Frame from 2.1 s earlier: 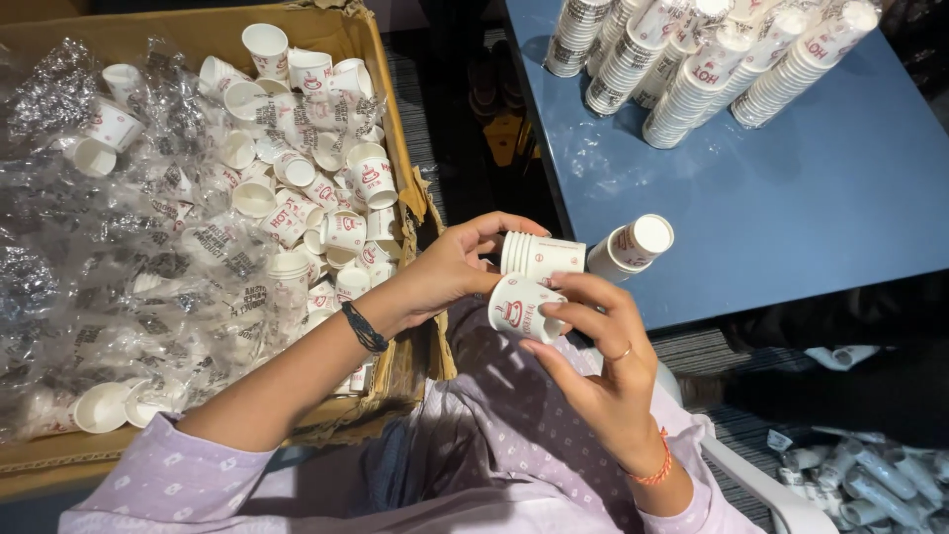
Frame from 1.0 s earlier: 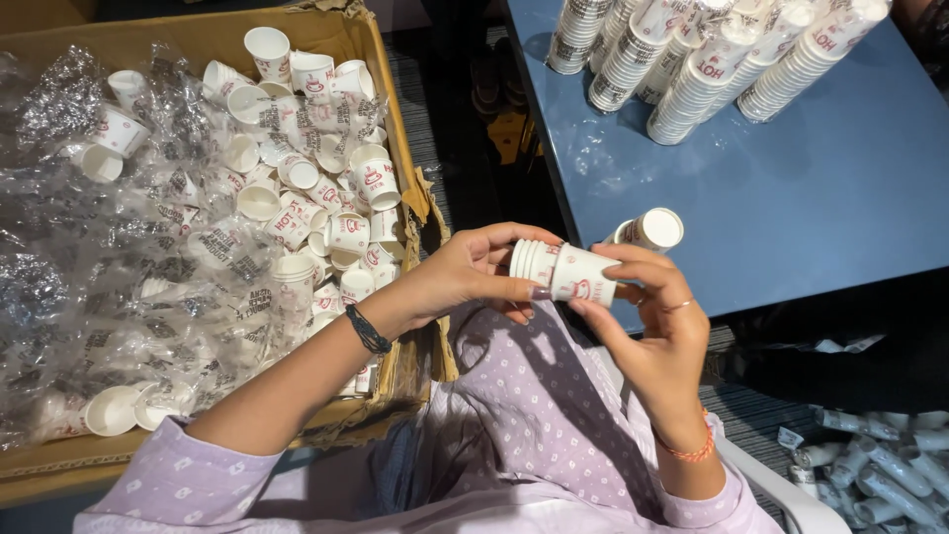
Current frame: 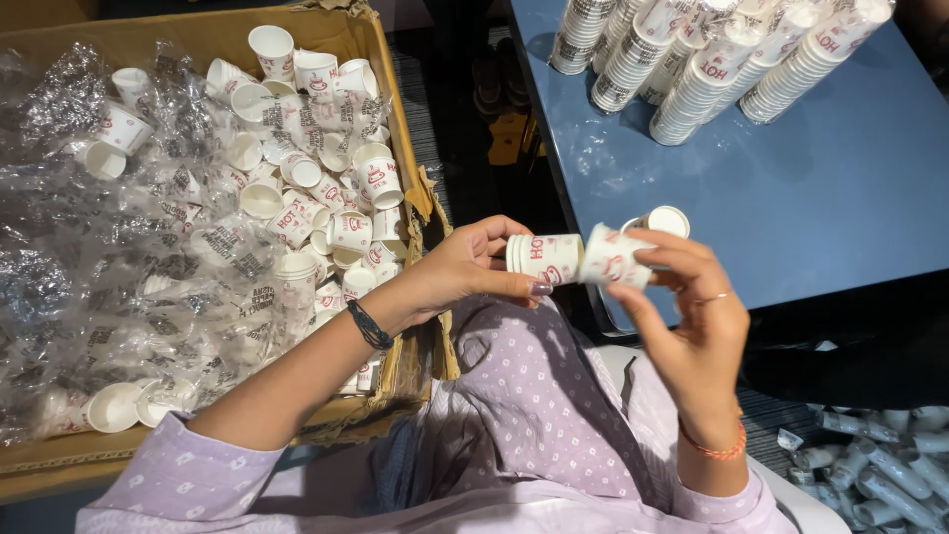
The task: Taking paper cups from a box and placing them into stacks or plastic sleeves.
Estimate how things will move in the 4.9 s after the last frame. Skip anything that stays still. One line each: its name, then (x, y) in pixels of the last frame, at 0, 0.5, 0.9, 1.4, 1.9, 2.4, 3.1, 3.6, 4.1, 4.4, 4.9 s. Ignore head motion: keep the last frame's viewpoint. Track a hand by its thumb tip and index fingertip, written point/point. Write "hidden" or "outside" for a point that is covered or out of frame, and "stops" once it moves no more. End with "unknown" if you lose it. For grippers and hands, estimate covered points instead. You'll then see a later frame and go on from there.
short stack of nested paper cups: (543, 258) (551, 270) (536, 264) (549, 276) (545, 271) (544, 276) (694, 220) (650, 248) stops
white printed paper cup: (617, 258) (662, 232) (667, 224) hidden hidden hidden hidden hidden hidden hidden hidden
white printed paper cup: hidden hidden (591, 266) (669, 225) (672, 218) hidden hidden hidden hidden hidden hidden
white printed paper cup: hidden hidden hidden hidden (624, 262) (671, 221) hidden hidden hidden hidden hidden
left hand: (530, 287)/(539, 250) (536, 291)/(543, 258) (534, 290)/(543, 256) (533, 298)/(545, 265) (532, 292)/(548, 263) (530, 296)/(546, 270) (534, 279)/(548, 283) (444, 178)/(460, 170) (295, 244)/(276, 198) (299, 263)/(280, 207) (295, 249)/(300, 221)
right hand: (613, 287)/(639, 252) (643, 258)/(664, 209) (597, 292)/(610, 251) (661, 243)/(676, 197) (621, 294)/(653, 245) (650, 257)/(680, 218) (666, 233)/(718, 196) (724, 273)/(779, 248) (767, 333)/(742, 300) (773, 334)/(752, 307) (781, 334)/(785, 288)

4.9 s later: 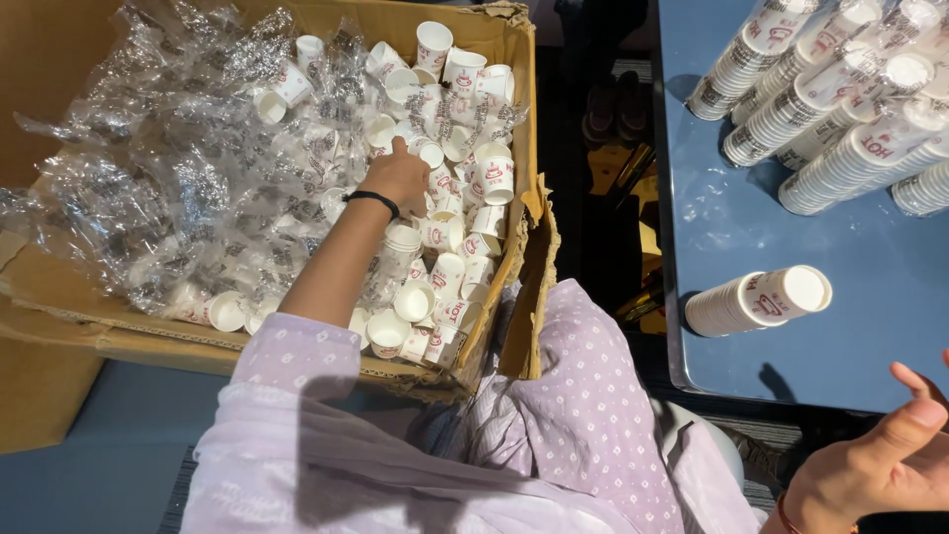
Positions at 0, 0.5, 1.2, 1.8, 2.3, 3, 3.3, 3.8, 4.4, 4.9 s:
white printed paper cup: hidden (623, 263) (873, 261) (825, 262) hidden hidden hidden hidden hidden hidden
white printed paper cup: hidden (572, 262) (665, 287) (702, 299) (871, 265) (802, 270) (802, 270) (802, 270) (802, 270) hidden
white printed paper cup: hidden hidden hidden hidden hidden hidden hidden (621, 283) (766, 382) (904, 299)
white printed paper cup: hidden hidden hidden hidden hidden hidden hidden (564, 275) (693, 351) (520, 265)
left hand: (409, 210)/(419, 187) (564, 285)/(612, 264) (665, 276)/(680, 267) (660, 308)/(680, 269) (617, 170)/(630, 153) (435, 260)/(441, 242) (412, 227)/(440, 212) (577, 314)/(559, 240) (692, 371)/(678, 333) (504, 292)/(489, 274)
right hand: (931, 405)/(943, 361) (669, 379)/(713, 369) (842, 266)/(920, 244) (652, 329)/(747, 278) (797, 280)/(892, 256) (780, 313)/(876, 290) (818, 322)/(897, 298) (789, 369)/(853, 355) (715, 398)/(792, 353) (822, 303)/outside

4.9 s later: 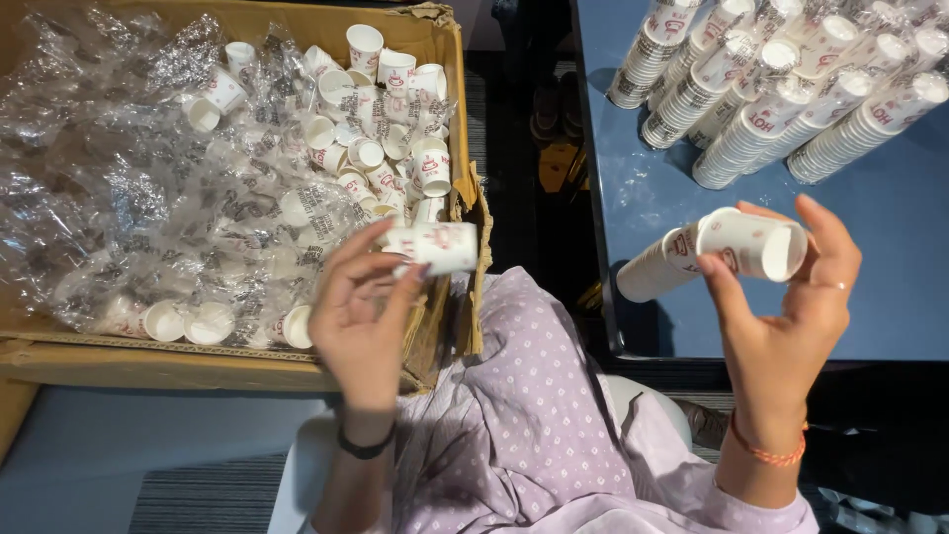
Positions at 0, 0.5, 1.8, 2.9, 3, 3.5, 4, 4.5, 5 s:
tall stack of paper cups: (660, 264) (660, 264) (660, 264) (660, 264) (660, 264) (660, 264) (673, 240) (641, 219) (661, 262)
white printed paper cup: (750, 245) (689, 228) hidden hidden hidden hidden hidden hidden hidden
clear plastic sleeve: hidden hidden (606, 293) (657, 234) (670, 241) (697, 228) (678, 239) (638, 212) (658, 257)
left hand: (420, 276)/(403, 258) (316, 268)/(296, 248) (649, 249)/(604, 249) (633, 211)/(638, 212) (647, 217)/(641, 221) (640, 226)/(621, 187) (655, 273)/(647, 223) (647, 246)/(640, 211) (681, 333)/(622, 246)
right hand: (692, 257)/(786, 206) (655, 247)/(712, 199) (661, 247)/(689, 229) (713, 229)/(699, 226) (702, 242)/(691, 235) (700, 265)/(738, 228) (642, 275)/(687, 238) (638, 307)/(683, 250) (698, 310)/(710, 302)

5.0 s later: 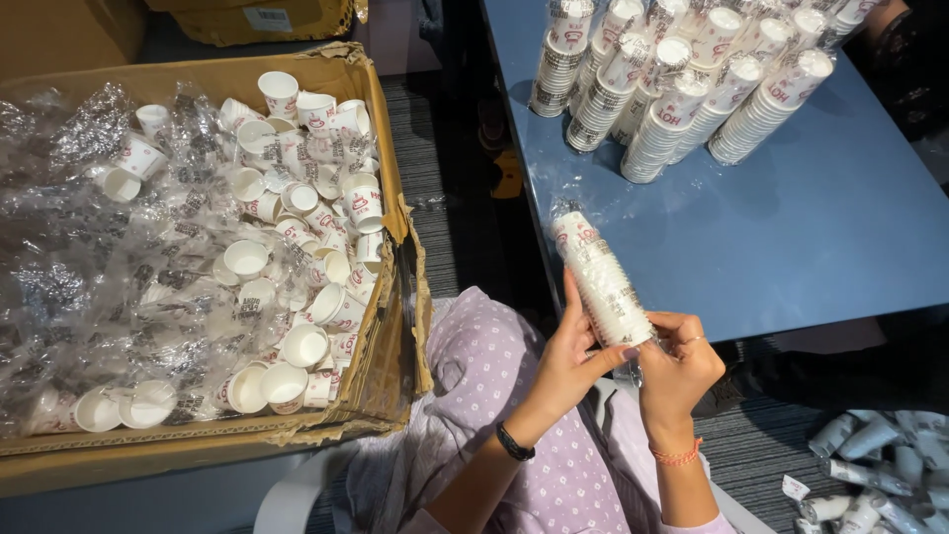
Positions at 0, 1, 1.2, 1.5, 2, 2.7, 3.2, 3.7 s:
tall stack of paper cups: (601, 282) (600, 270) (612, 277) (615, 277) (621, 288) (620, 286) (639, 286) (740, 160)
clear plastic sleeve: (598, 276) (600, 266) (612, 273) (615, 273) (621, 283) (620, 281) (641, 281) (745, 155)
left hand: (629, 350)/(563, 269) (576, 321)/(584, 283) (590, 327)/(603, 292) (625, 345)/(619, 295) (617, 344)/(615, 313) (613, 347)/(608, 309) (599, 338)/(623, 317) (593, 339)/(597, 311)
right hand: (644, 324)/(653, 314) (602, 341)/(610, 327) (622, 327)/(649, 304) (638, 329)/(642, 294) (632, 335)/(649, 315) (630, 336)/(649, 324) (632, 342)/(640, 295) (688, 200)/(742, 178)

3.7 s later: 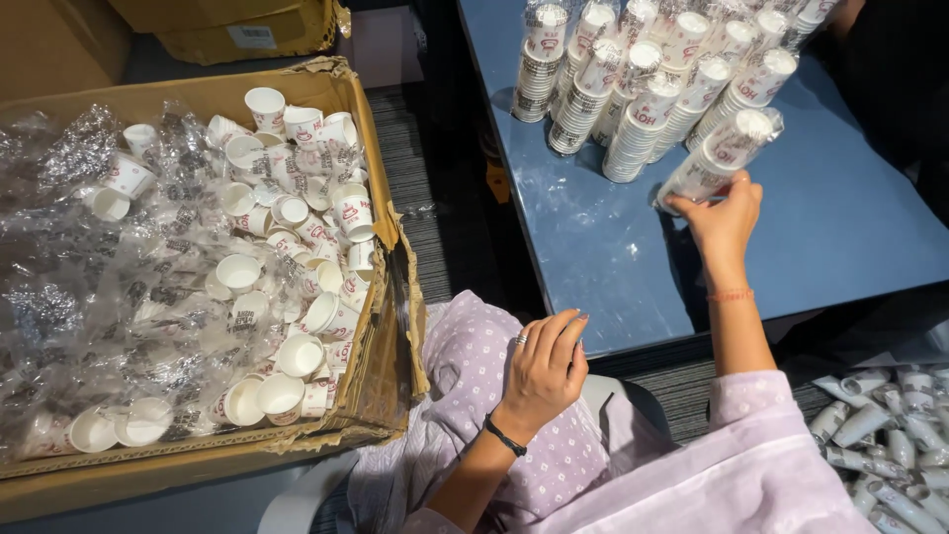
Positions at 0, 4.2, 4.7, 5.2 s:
tall stack of paper cups: (715, 160) (710, 132) stops
clear plastic sleeve: (719, 156) (710, 132) stops
left hand: (579, 343)/(581, 315) (267, 267)/(280, 279) (124, 245)/(45, 201) (287, 263)/(294, 256)

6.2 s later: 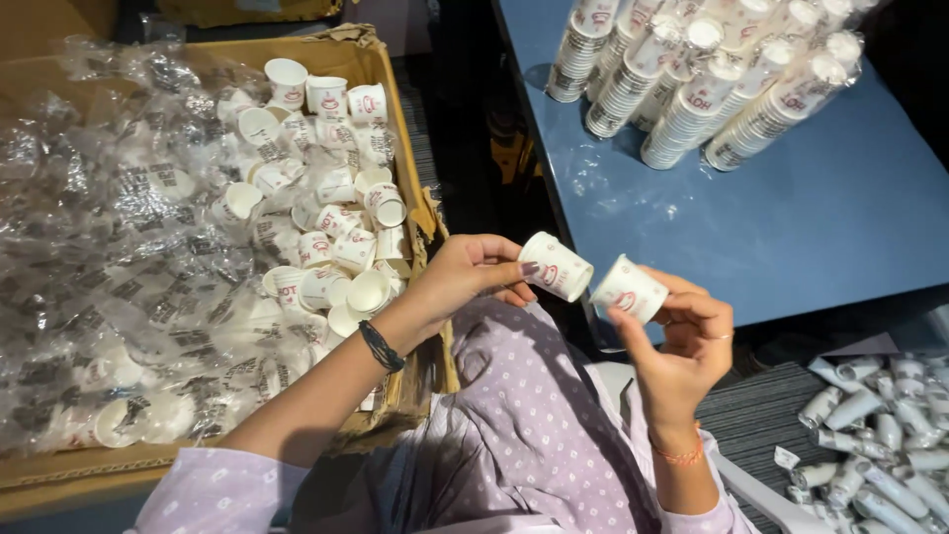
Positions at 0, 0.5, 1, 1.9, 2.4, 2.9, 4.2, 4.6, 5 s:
few nested paper cups: (555, 266) (551, 276) (542, 265) (530, 268) (539, 275) (551, 277) (646, 260) stops
white printed paper cup: (629, 292) (643, 263) (632, 266) stops
white printed paper cup: hidden hidden (588, 282) (643, 257) (643, 257) hidden hidden hidden hidden
white printed paper cup: hidden hidden hidden (559, 284) (666, 247) (642, 252) hidden hidden hidden
left hand: (529, 272)/(536, 271) (526, 282)/(528, 280) (525, 281)/(528, 281) (523, 284)/(520, 285) (511, 270)/(525, 273) (517, 274)/(531, 269) (364, 240)/(336, 216) (364, 297)/(337, 229) (333, 291)/(352, 244)
right hand: (619, 306)/(671, 293) (640, 275)/(664, 261) (595, 311)/(622, 285) (561, 314)/(590, 271) (668, 256)/(677, 239) (550, 309)/(576, 269) (715, 252)/(685, 241) (708, 252)/(682, 243) (706, 252)/(682, 245)

